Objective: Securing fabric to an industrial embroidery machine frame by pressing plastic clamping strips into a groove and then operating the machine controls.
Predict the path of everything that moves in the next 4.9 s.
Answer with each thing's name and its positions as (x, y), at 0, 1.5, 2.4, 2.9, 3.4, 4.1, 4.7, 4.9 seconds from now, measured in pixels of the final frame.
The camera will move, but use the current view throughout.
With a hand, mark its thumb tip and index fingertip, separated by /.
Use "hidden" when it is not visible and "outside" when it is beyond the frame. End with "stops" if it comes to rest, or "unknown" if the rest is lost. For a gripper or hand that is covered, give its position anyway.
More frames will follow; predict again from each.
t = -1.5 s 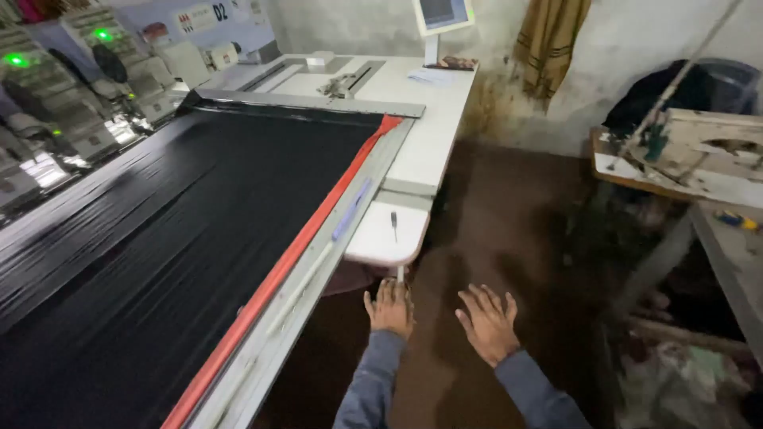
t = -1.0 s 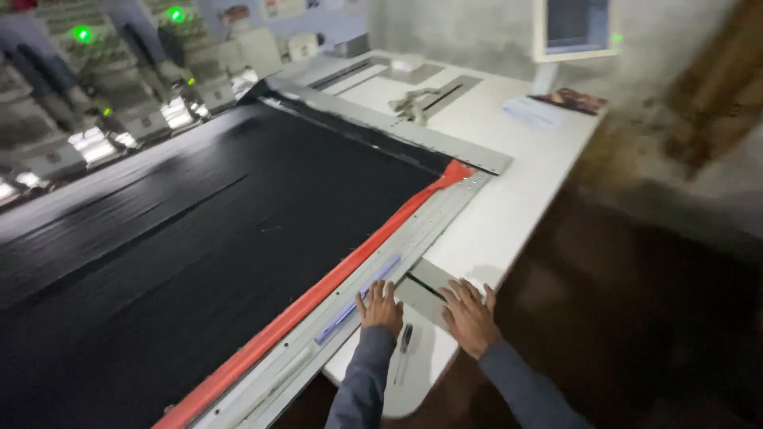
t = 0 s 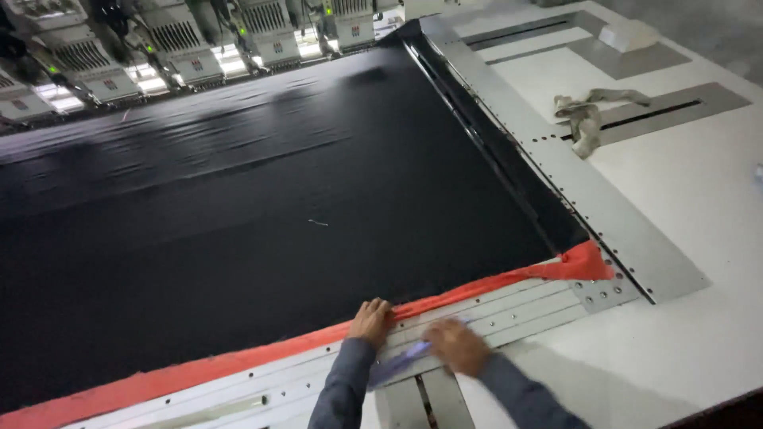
purple clamping strip: (417, 352) (378, 311) (380, 314) (382, 315) (408, 312) (420, 309) stops
cream clamping strip: (205, 415) (205, 415) (205, 415) (205, 415) (205, 415) (231, 387) (234, 348) (250, 353)
black fabric with orange and pink border: (274, 214) (241, 223) (242, 221) (242, 221) (242, 221) (188, 239) (151, 244) (146, 241)
left hand: (392, 317)/(392, 313) (355, 357)/(357, 356) (358, 331)/(353, 309) (365, 331)/(355, 308) (359, 360)/(358, 319) (206, 362)/(210, 353) (178, 397)/(176, 397) (172, 402)/(184, 387)
right hand: (426, 349)/(423, 341) (398, 311)/(373, 302) (371, 249)/(363, 274) (351, 278)/(363, 288) (353, 291)/(362, 265) (211, 401)/(201, 395) (235, 347)/(208, 346) (252, 357)/(222, 352)

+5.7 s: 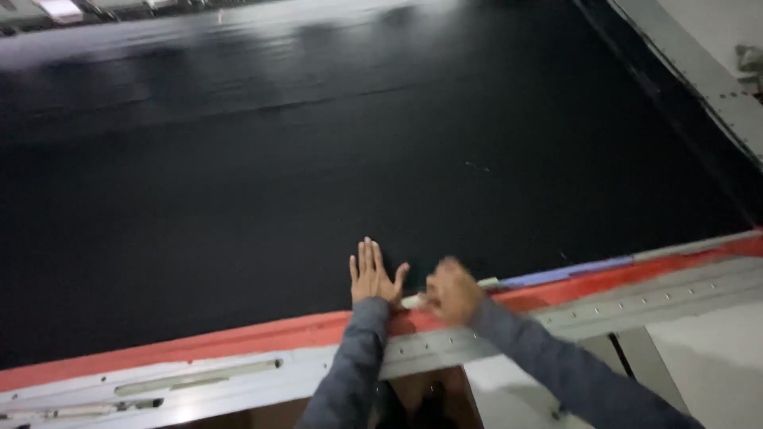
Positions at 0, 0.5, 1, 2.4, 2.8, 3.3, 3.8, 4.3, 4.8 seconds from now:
cream clamping strip: (447, 294) (442, 294) (463, 287) stops
cream clamping strip: (199, 378) (199, 378) (199, 378) (288, 322) (304, 318) (304, 322) (316, 321) (326, 312) (326, 312)
chipped white clamping strip: (86, 409) (86, 409) (86, 409) (86, 409) (86, 409) (86, 409) (86, 409) (116, 395) (164, 334)
black fabric with orange and pink border: (358, 167) (358, 167) (273, 184) (153, 200) (148, 198) (148, 198) (148, 198) outside outside
left hand: (409, 266)/(375, 245) (412, 269)/(381, 243) (331, 327)/(328, 319) (235, 364)/(241, 358) (283, 292)/(270, 268) (273, 293)/(250, 268) (259, 328)/(258, 322) (98, 356)/(105, 350) (89, 386)/(90, 384)
right hand: (421, 304)/(427, 294) (426, 256)/(448, 227) (352, 308)/(358, 304) (290, 336)/(278, 328) (307, 326)/(296, 322) (298, 291)/(317, 261) (306, 290)/(317, 263) (72, 408)/(64, 397) (144, 347)/(145, 339)

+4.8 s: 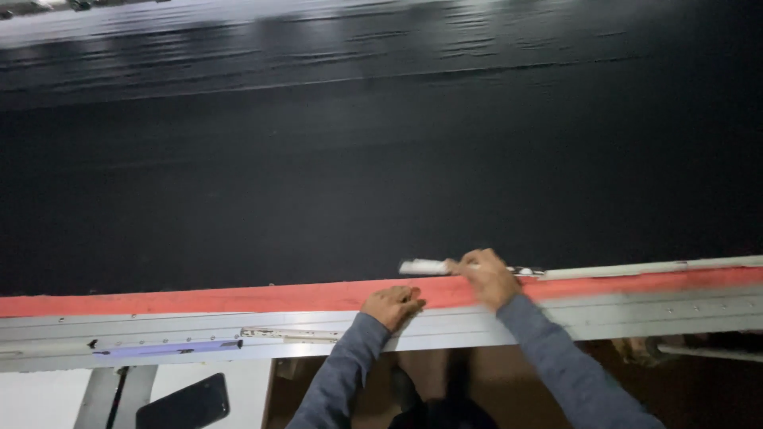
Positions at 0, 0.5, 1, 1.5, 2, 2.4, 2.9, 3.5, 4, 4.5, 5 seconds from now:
chipped white clamping strip: (471, 269) (469, 280) (476, 281) (477, 282) (479, 279) (494, 276) stops
chipped white clamping strip: (300, 335) (300, 335) (300, 335) (300, 335) (300, 335) (329, 328) (365, 261) (344, 286) (353, 288) (350, 280) (360, 281)
black fabric with orange and pink border: (381, 149) (385, 138) (437, 131) (437, 131) (437, 131) (262, 156) (215, 159) (209, 143) (209, 143) (209, 143) (159, 167)
left hand: (418, 306)/(414, 305) (422, 309)/(415, 306) (457, 248)/(429, 220) (459, 249)/(427, 223) (440, 276)/(440, 264) (296, 293)/(295, 288) (293, 316)/(293, 306) (288, 290)/(288, 289) (323, 254)/(307, 231) (320, 247)/(300, 222) (240, 310)/(241, 298)
right hand: (462, 278)/(454, 272) (461, 287)/(452, 283) (464, 281)/(447, 283) (462, 240)/(480, 218) (471, 245)/(484, 223) (303, 336)/(301, 318) (346, 259)/(345, 261) (336, 290)/(325, 289) (325, 286)/(335, 277) (338, 247)/(357, 220) (331, 262)/(331, 235)

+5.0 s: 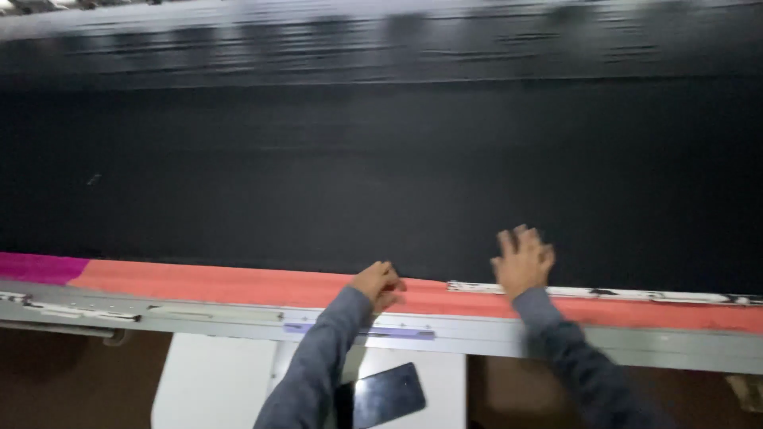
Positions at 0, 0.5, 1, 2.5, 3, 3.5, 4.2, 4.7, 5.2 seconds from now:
purple clamping strip: (360, 331) (376, 330) (397, 268) (397, 280) (426, 283) stops
cream clamping strip: (215, 313) (215, 313) (215, 313) (215, 313) (231, 306) (285, 267) (260, 269) (252, 270) (238, 269)
black fabric with orange and pink border: (381, 149) (293, 143) (296, 145) (305, 149) (204, 146) (169, 139) (182, 141) (219, 144) (219, 144)
left hand: (403, 300)/(401, 288) (328, 278)/(331, 281) (331, 296)/(327, 298) (366, 252)/(357, 225) (222, 295)/(225, 281) (201, 282)/(208, 263) (203, 294)/(207, 289) (232, 236)/(230, 215) (237, 241)/(235, 216)
right hand: (497, 261)/(502, 233) (353, 335)/(337, 322) (375, 270)/(368, 266) (384, 242)/(407, 224) (214, 324)/(219, 300) (288, 275)/(284, 258) (254, 276)/(247, 268) (246, 277)/(240, 274) (240, 238)/(276, 219)

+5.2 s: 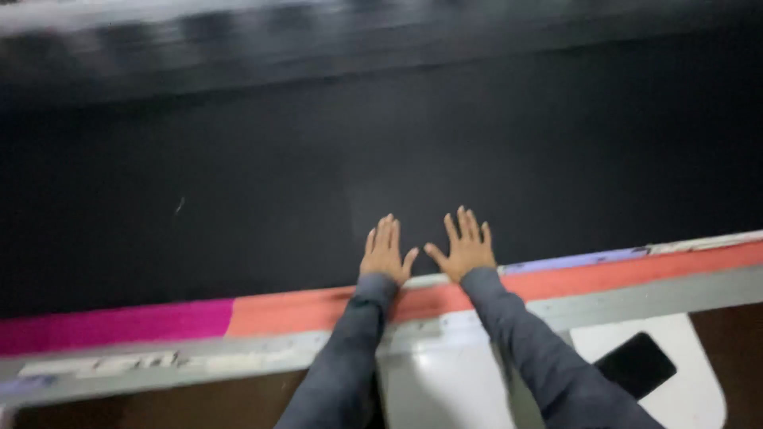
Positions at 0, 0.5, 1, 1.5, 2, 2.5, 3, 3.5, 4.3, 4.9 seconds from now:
cream clamping strip: (432, 280) (469, 273) stops
chipped white clamping strip: (244, 359) (244, 359) (294, 331) (292, 297) (313, 295) (316, 297) (319, 302) (339, 299) (366, 289) (385, 282)
chipped white clamping strip: (101, 363) (101, 363) (101, 363) (101, 363) (101, 363) (101, 363) (101, 363) (101, 363) (172, 344) (157, 314)
black fabric with orange and pink border: (381, 149) (244, 175) (161, 175) (124, 179) (154, 167) (154, 167) (154, 167) (154, 167) (15, 196) outside
left hand: (418, 250)/(396, 223) (302, 341)/(300, 318) (256, 323)/(262, 300) (248, 341)/(253, 336) (272, 279)/(266, 249) (275, 275)/(261, 248) (275, 276)/(259, 249) (275, 291)/(285, 278) (103, 324)/(113, 311) (104, 364)/(109, 363)
right hand: (426, 246)/(447, 218) (324, 324)/(318, 306) (280, 346)/(281, 330) (267, 309)/(261, 305) (293, 305)/(281, 304) (261, 301)/(285, 299) (282, 273)/(307, 241) (300, 271)/(317, 244) (158, 372)/(152, 339) (139, 321)/(130, 314)

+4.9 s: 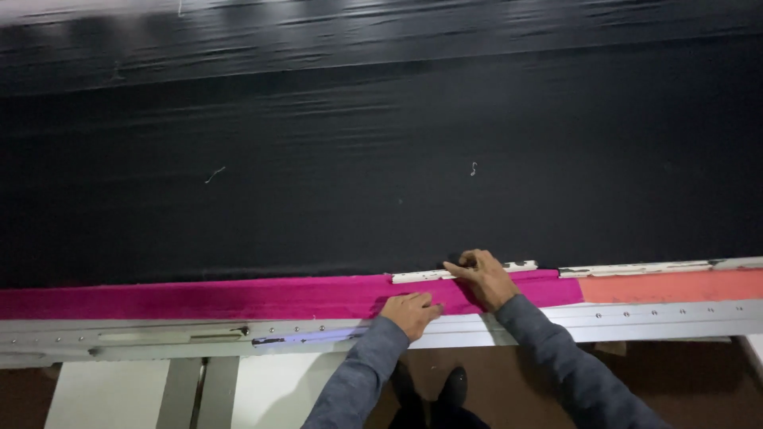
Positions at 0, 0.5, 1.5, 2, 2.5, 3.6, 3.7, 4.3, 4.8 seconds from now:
chipped white clamping strip: (465, 272) (484, 276) (496, 274) (490, 277) (497, 276) stops
purple clamping strip: (316, 337) (316, 337) (316, 337) (316, 337) (316, 337) (347, 279) stops
black fabric with orange and pink border: (381, 143) (388, 143) (405, 131) (405, 131) (324, 151) (214, 157) (246, 152) stops
left hand: (439, 314)/(433, 313) (425, 321)/(445, 315) (481, 242)/(446, 218) (477, 248)/(444, 224) (360, 320)/(351, 298) (296, 323)/(297, 310) (302, 297)/(301, 291) (335, 252)/(313, 224) (338, 251)/(315, 223)
right hand: (457, 277)/(444, 269) (485, 288)/(471, 272) (492, 242)/(508, 211) (495, 242)/(503, 221) (368, 331)/(364, 296) (339, 279)/(328, 279) (351, 283)/(341, 280) (348, 246)/(360, 230) (341, 243)/(367, 219)

